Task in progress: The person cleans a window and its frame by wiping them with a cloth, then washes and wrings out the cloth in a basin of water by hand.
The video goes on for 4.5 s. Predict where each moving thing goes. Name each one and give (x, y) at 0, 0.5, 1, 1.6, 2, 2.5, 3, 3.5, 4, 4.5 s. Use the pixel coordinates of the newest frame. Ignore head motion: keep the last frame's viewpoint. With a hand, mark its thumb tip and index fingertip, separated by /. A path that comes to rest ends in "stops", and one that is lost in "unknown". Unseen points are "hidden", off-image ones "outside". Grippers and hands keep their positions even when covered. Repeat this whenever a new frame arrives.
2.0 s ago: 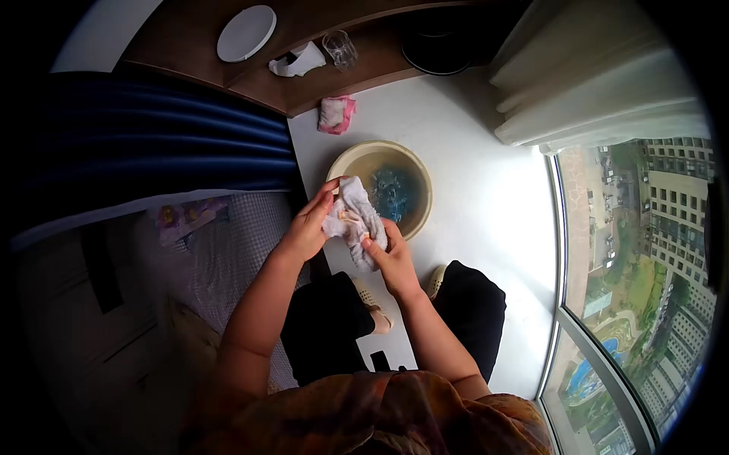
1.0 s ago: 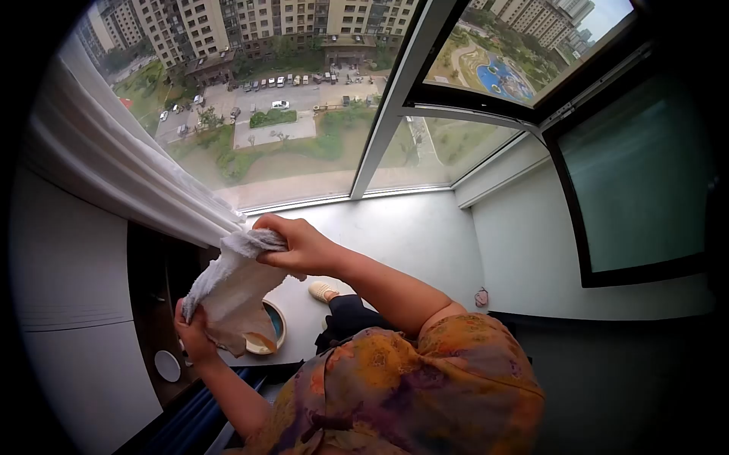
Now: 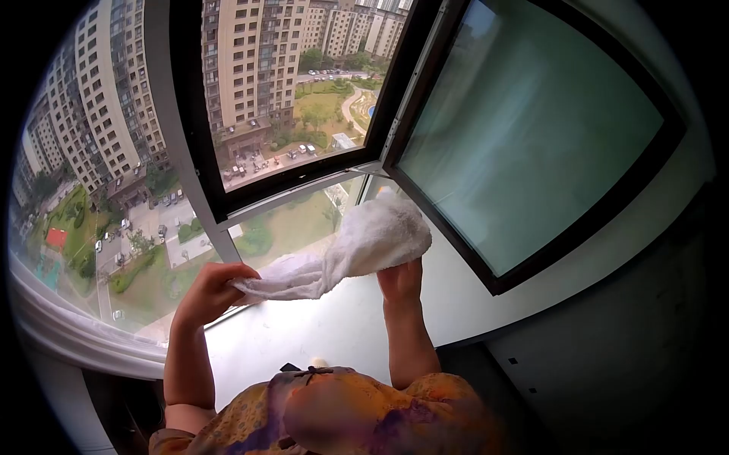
white towel with orange stripes: (359, 245) (393, 188) (418, 108) (507, 37) (487, 34) (516, 23) (570, 67) (551, 102) (522, 103) (497, 105)
left hand: (249, 288)/(258, 282) (352, 260)/(360, 249) (361, 156)/(377, 129) (461, 34)/(456, 16) (461, 33)/(463, 15) stops
right hand: (404, 238)/(393, 217) (411, 174)/(406, 159) (406, 101)/(416, 91) (489, 13)/(497, 4) (477, 18)/outside outside (558, 49)/(558, 40) (569, 59)/(576, 49) unknown

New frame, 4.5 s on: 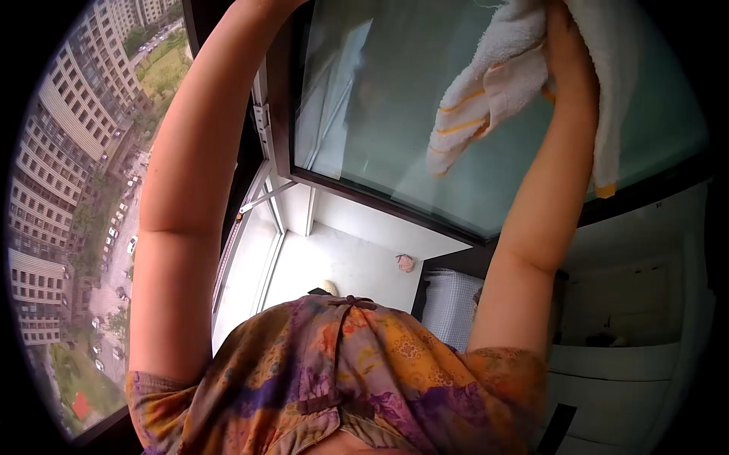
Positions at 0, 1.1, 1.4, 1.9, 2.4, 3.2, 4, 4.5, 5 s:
white towel with orange stripes: (518, 74) (313, 131) (340, 211) (463, 254) (295, 188) (291, 168) (265, 73) (242, 29) hidden
right hand: (484, 20)/outside (288, 168)/(291, 149) (324, 206)/(327, 200) (447, 239)/(452, 242) (274, 191)/(281, 180) (261, 166)/(279, 166) (245, 23)/(253, 24) (237, 8)/outside unknown

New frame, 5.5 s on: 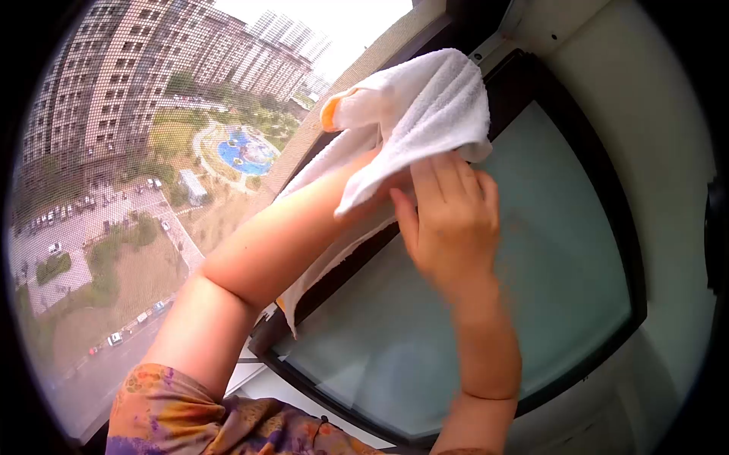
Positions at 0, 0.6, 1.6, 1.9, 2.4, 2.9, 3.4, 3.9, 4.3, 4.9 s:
white towel with orange stripes: (416, 119) (497, 55) (444, 126) (442, 118) (490, 88) (408, 145) (409, 156) (355, 221) (355, 220) (402, 167)
left hand: (470, 133)/(474, 114) (544, 13)/(537, 5) (498, 94)/(493, 86) (496, 85)/(497, 77) (516, 61)/(516, 52) (448, 124)/(452, 96) (440, 140)/(446, 106) (390, 196)/(395, 171) (395, 211)/(398, 192) (437, 162)/(442, 142)
right hand: (406, 200)/(421, 162) (530, 153)/(538, 121) (521, 67)/(533, 46) (533, 58)/(546, 37) (559, 39)/(570, 24) (553, 49)/(566, 32) (550, 58)/(563, 40) (454, 109)/(462, 83) (486, 140)/(492, 109) (505, 116)/(514, 87)

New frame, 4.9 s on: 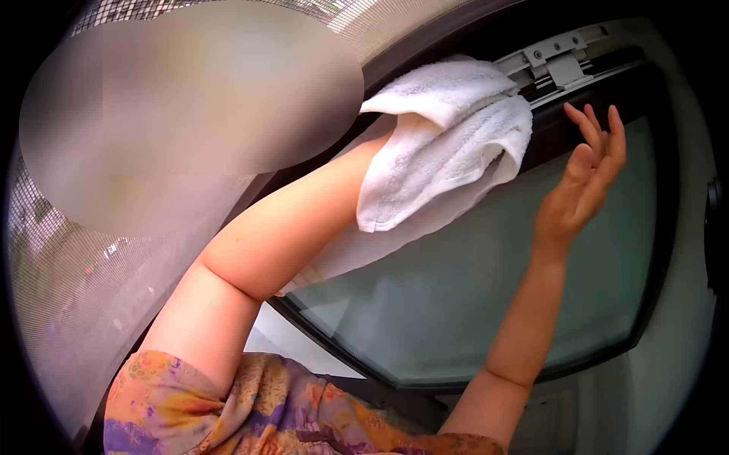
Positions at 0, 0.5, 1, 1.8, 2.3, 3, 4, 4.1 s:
white towel with orange stripes: (439, 142) (300, 223) (275, 246) (254, 285) (243, 276) (243, 249) (240, 252) (230, 259)
left hand: (485, 150)/(498, 127) (334, 218)/(349, 197) (308, 245)/(317, 215) (273, 264)/(274, 254) (258, 256)/(262, 249) (246, 242)/(253, 232) (226, 249)/(242, 240) (205, 243)/(227, 231)
right hand: (590, 144)/(609, 107) (467, 121)/(485, 117) (426, 135)/(452, 134) (325, 221)/(341, 214) (309, 215)/(324, 212) (300, 221)/(311, 220) (280, 241)/(283, 235) (271, 265)/(266, 245)

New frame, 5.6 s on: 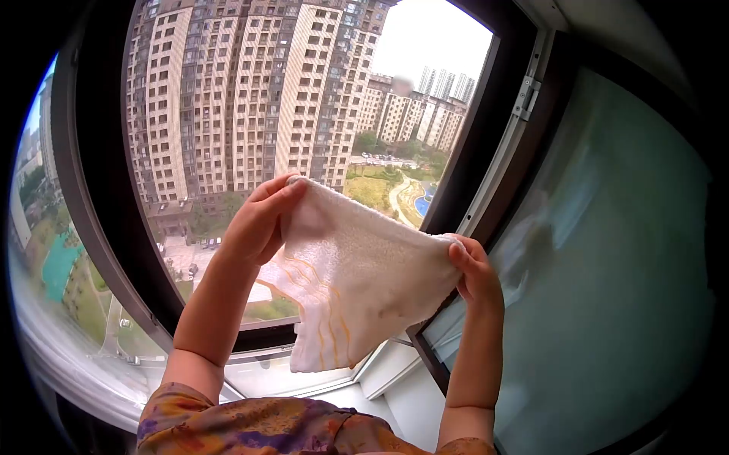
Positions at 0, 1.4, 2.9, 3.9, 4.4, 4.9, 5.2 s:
white towel with orange stripes: (359, 279) (364, 37) (281, 30) (355, 33) (190, 45) (222, 64) (337, 57)
left hand: (307, 175)/(320, 180) (298, 186)/(286, 130) unknown
right hand: (482, 238)/(449, 233) outside outside outside unknown

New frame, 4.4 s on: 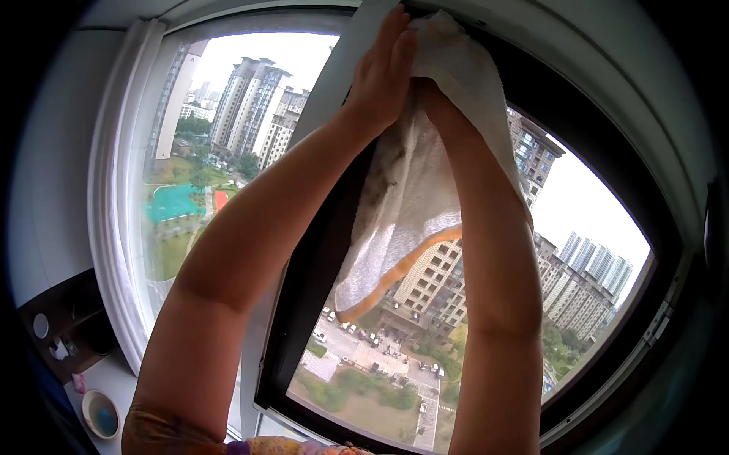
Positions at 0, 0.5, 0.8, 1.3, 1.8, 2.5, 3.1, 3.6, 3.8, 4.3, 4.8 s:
white towel with orange stripes: (424, 159) (443, 195) (529, 232) (589, 271) (627, 285) (598, 342) (625, 308) (623, 335) (555, 398) (587, 356) (592, 345)
left hand: (411, 26)/(395, 7) (477, 85)/(477, 50) (530, 131)/(528, 90) (574, 156)/(572, 127) (584, 149)/(585, 123) unknown
right hand: (414, 44)/(415, 31) (454, 103)/(464, 77) (560, 158)/(569, 129) (629, 199)/(630, 188) (652, 232)/(664, 229) (637, 279)/(645, 279) (665, 246)/(671, 244) (647, 297)/(654, 295) (577, 373)/(588, 371) (623, 308)/(635, 302) (618, 303)/(628, 299)

